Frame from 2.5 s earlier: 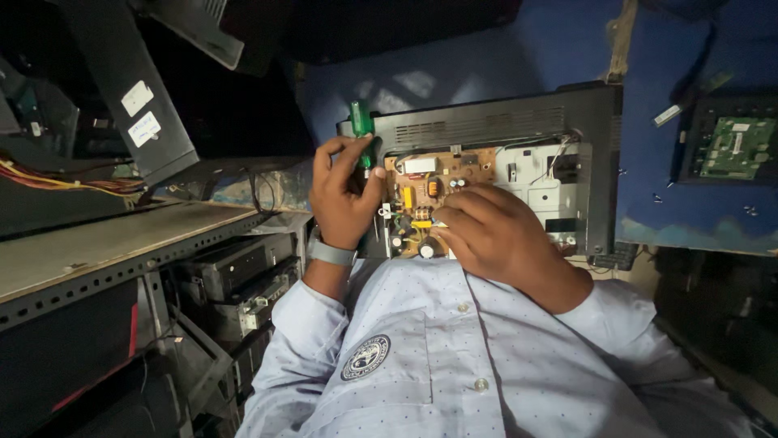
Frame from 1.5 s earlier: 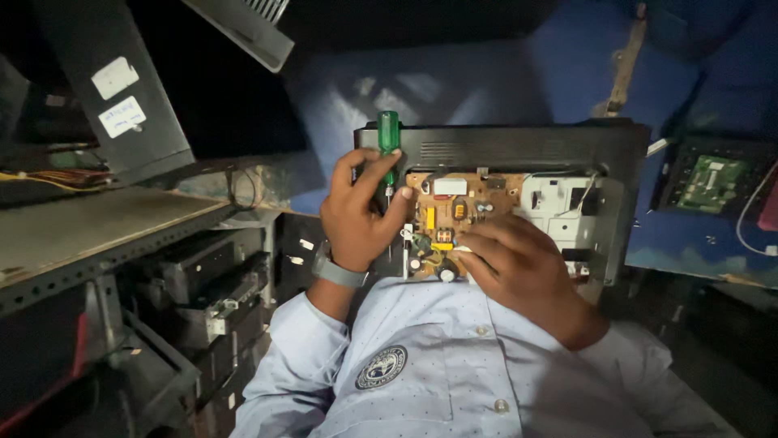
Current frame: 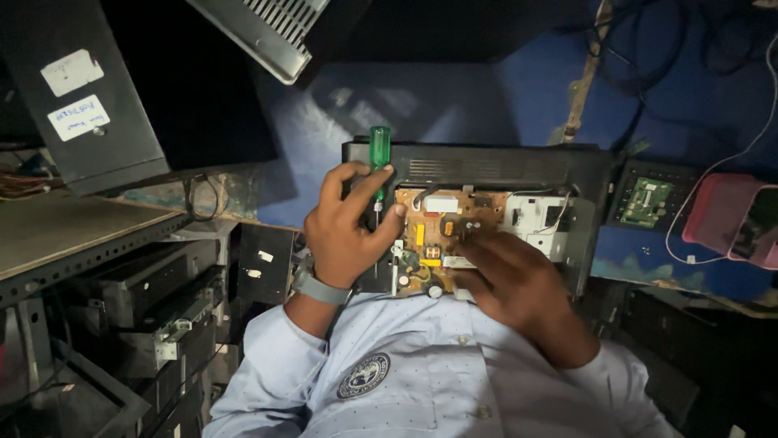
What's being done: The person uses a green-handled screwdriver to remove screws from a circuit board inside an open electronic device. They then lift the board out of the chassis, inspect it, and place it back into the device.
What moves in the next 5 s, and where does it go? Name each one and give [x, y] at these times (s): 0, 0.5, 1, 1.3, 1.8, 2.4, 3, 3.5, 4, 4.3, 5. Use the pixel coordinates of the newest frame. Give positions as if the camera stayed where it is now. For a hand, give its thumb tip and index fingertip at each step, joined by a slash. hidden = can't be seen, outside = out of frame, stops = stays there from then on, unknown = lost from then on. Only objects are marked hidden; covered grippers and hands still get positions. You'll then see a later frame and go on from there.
left hand: [400, 206]/[386, 169] [400, 206]/[386, 168] [401, 216]/[392, 187] [393, 214]/[385, 193] [391, 220]/[382, 181] [390, 217]/[385, 182] [392, 212]/[377, 185] [401, 208]/[384, 185] [400, 197]/[385, 177] [401, 202]/[386, 182] [406, 207]/[388, 184]
right hand: [456, 277]/[464, 248] [450, 279]/[452, 252] [408, 221]/[386, 194] [410, 222]/[408, 211] [418, 224]/[409, 216] [430, 218]/[421, 200] [401, 202]/[413, 169] [552, 241]/[553, 225] [533, 249]/[538, 243] [504, 252]/[514, 238] [465, 279]/[459, 248]

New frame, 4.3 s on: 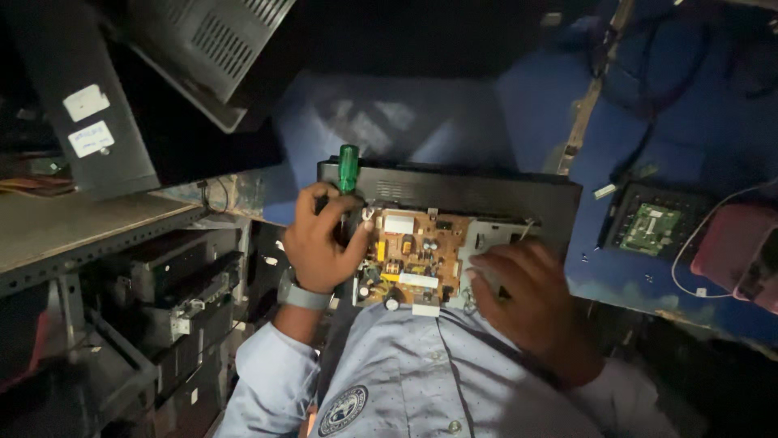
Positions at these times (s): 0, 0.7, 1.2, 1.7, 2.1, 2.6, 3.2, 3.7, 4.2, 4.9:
brown power supply circuit board: [413, 258] [422, 256] [418, 259] [416, 261] [411, 264] [408, 268] [407, 277] [408, 278] [409, 280] [418, 275]
left hand: [370, 222]/[356, 202] [376, 226]/[360, 204] [377, 226]/[359, 204] [374, 227]/[357, 206] [373, 232]/[354, 209] [369, 235]/[349, 213] [359, 238]/[347, 223] [361, 241]/[348, 226] [362, 237]/[352, 221] [359, 239]/[361, 219]
right hand: [466, 279]/[474, 266] [429, 301]/[424, 270] [426, 299]/[426, 272] [428, 299]/[427, 275] [423, 300]/[421, 275] [421, 296]/[422, 282] [415, 306]/[422, 290] [416, 311]/[422, 292] [413, 313]/[416, 287] [414, 305]/[419, 291]

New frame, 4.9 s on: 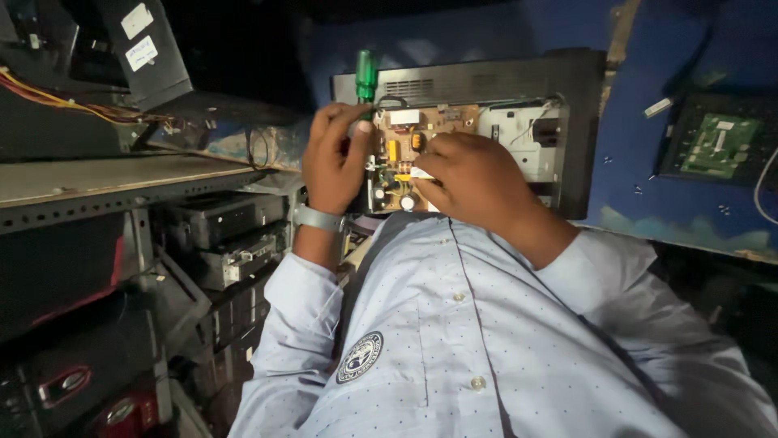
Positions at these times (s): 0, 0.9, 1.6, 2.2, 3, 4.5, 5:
brown power supply circuit board: [423, 158] [422, 155] [415, 164] [399, 163] [395, 163] [402, 164] [403, 165]
left hand: [363, 127]/[365, 109] [377, 193]/[359, 165] [380, 202]/[358, 177] [370, 209]/[347, 182] [375, 206]/[340, 142] [378, 208]/[343, 141] [379, 212]/[342, 143]
right hand: [420, 186]/[423, 171] [415, 184]/[426, 174] [409, 195]/[412, 172] [393, 194]/[393, 166] [398, 195]/[399, 168] [413, 196]/[411, 163] [426, 160]/[422, 128]

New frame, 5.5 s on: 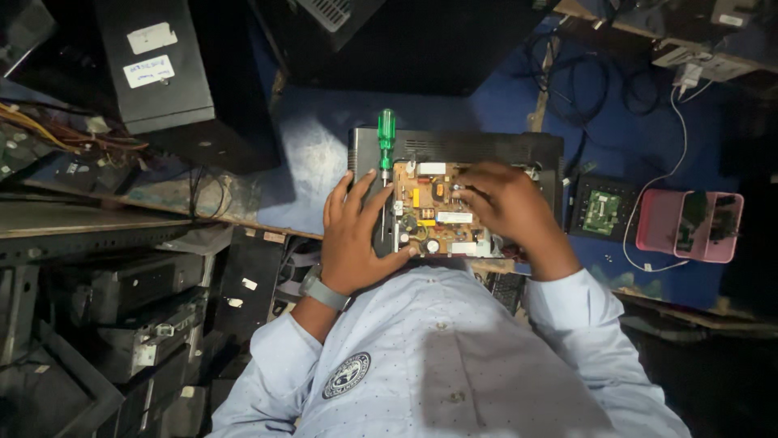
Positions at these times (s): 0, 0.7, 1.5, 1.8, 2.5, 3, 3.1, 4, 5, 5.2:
brown power supply circuit board: [441, 209] [443, 207] [446, 208] [445, 207] [469, 204] [564, 191] [569, 196] [496, 188] [558, 225] [570, 236]
left hand: [416, 250]/[390, 187] [405, 242]/[401, 194] [404, 244]/[400, 193] [403, 245]/[402, 193] [397, 242]/[402, 192] [392, 231]/[374, 180] [393, 229]/[371, 181] [439, 237]/[436, 200] [505, 270]/[501, 226] [522, 297]/[517, 245]
right hand: [458, 198]/[456, 179] [469, 258]/[466, 234] [473, 258]/[473, 240] [479, 257]/[473, 239] [510, 265]/[492, 238] [594, 251]/[603, 238] [600, 259]/[607, 243] [521, 252]/[528, 235] [601, 260]/[591, 240] [611, 260]/[599, 240]

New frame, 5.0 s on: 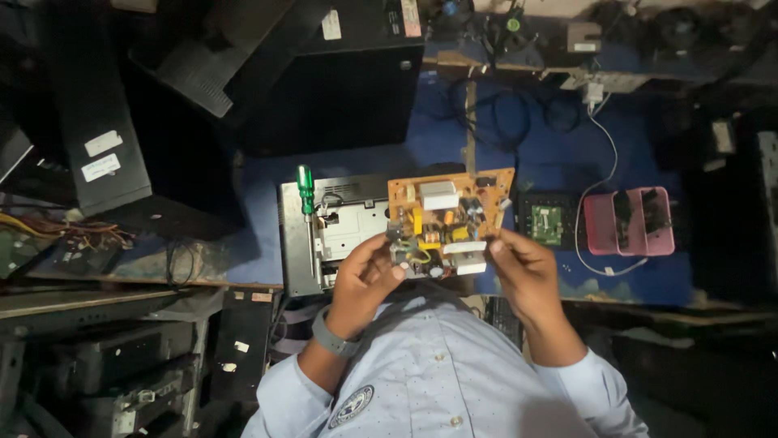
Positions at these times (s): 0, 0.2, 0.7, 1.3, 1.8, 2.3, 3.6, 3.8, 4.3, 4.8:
brown power supply circuit board: [447, 221] [452, 228] [503, 283] [472, 232] [503, 244] [494, 243] [478, 218] [480, 223] [483, 228] [484, 235]
left hand: [401, 269]/[396, 232] [406, 288]/[400, 244] [443, 368]/[424, 300] [451, 314]/[427, 267] [501, 342]/[469, 279] [499, 335]/[464, 272] [479, 292]/[452, 245] [490, 299]/[454, 249] [495, 305]/[463, 253] [484, 308]/[462, 261]
right hand: [497, 245]/[488, 230] [503, 244]/[492, 228] [550, 276]/[537, 253] [508, 247]/[498, 229] [518, 247]/[504, 230] [510, 251]/[494, 236] [502, 239]/[488, 230] [501, 237]/[486, 229] [502, 241]/[487, 225] [502, 246]/[486, 231]

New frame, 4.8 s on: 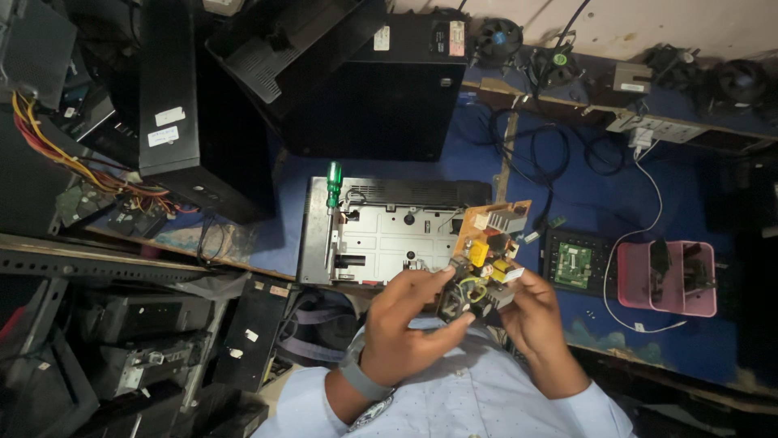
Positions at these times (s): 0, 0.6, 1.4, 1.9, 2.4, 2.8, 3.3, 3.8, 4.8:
brown power supply circuit board: [486, 259] [480, 257] [464, 253] [446, 242] [409, 226] [390, 224] [386, 229] [385, 226] [414, 209]
left hand: [466, 321]/[449, 269] [461, 324]/[437, 271] [440, 313]/[415, 266] [416, 292]/[394, 247] [367, 270]/[349, 226] [340, 266]/[325, 225] [338, 274]/[319, 225] [330, 268]/[317, 218] [271, 238]/[255, 185]
right hand: [509, 279]/[496, 262] [512, 275]/[497, 258] [495, 271]/[484, 254] [480, 259]/[469, 242] [442, 255]/[431, 233] [429, 252]/[419, 235] [428, 253]/[416, 240] [428, 254]/[418, 242] [439, 235]/[430, 222]

